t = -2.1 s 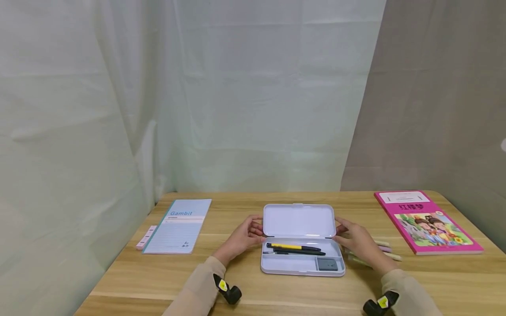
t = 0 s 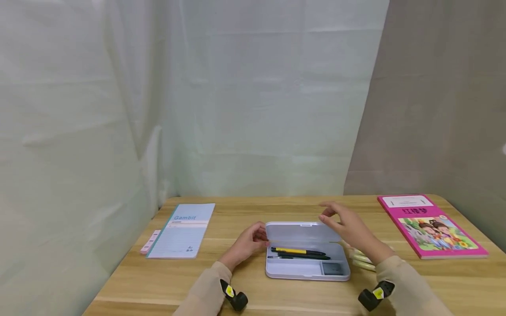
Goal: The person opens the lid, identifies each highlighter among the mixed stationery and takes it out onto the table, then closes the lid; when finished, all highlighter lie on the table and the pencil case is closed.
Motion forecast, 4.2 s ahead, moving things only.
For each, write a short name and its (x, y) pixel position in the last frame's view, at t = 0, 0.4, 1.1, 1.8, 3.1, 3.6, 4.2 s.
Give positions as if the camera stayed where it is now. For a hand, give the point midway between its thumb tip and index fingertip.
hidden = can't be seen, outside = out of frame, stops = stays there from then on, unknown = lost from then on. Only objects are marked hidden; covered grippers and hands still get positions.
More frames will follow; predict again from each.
left hand: (262, 239) (262, 239) (261, 242) (270, 251) (277, 258) stops
right hand: (312, 213) (309, 217) (310, 237) (309, 253) (310, 259) stops

